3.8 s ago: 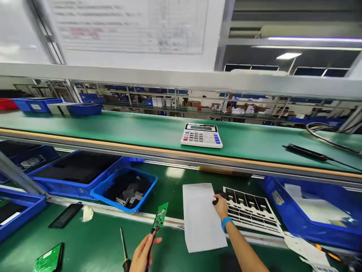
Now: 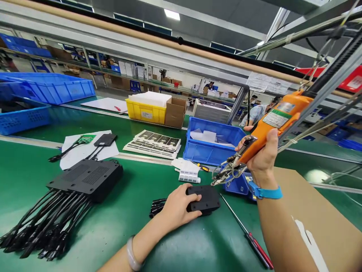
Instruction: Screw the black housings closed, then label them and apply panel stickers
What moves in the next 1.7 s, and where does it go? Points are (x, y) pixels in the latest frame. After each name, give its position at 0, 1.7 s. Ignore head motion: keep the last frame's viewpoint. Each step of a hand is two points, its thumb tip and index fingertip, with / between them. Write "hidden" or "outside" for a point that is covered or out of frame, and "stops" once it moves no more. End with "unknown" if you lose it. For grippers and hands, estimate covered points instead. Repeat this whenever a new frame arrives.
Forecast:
orange electric screwdriver: (270, 128) (270, 146)
right hand: (277, 128)/(247, 128) (278, 148)/(249, 146)

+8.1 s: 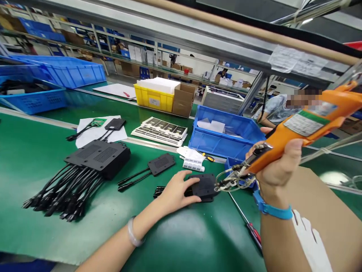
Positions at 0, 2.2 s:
orange electric screwdriver: (291, 134) (259, 128)
left hand: (197, 196)/(197, 178) (194, 204)/(200, 186)
right hand: (303, 140)/(263, 131) (269, 126)/(242, 127)

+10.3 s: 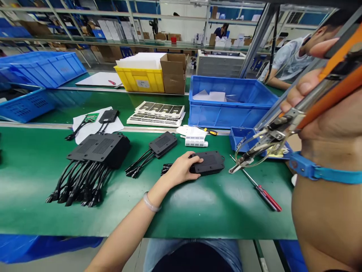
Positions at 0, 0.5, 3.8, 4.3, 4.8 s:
orange electric screwdriver: (285, 89) (281, 78) hidden hidden (226, 81)

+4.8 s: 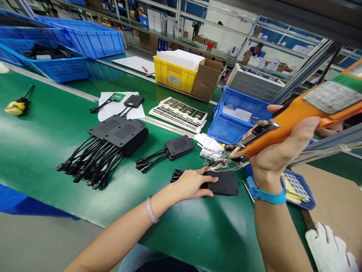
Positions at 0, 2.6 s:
orange electric screwdriver: (297, 117) (354, 147)
black housing with cables: (222, 182) (183, 144)
left hand: (213, 197)/(217, 179) (190, 161)/(190, 145)
right hand: (319, 118)/(274, 110) outside/(330, 127)

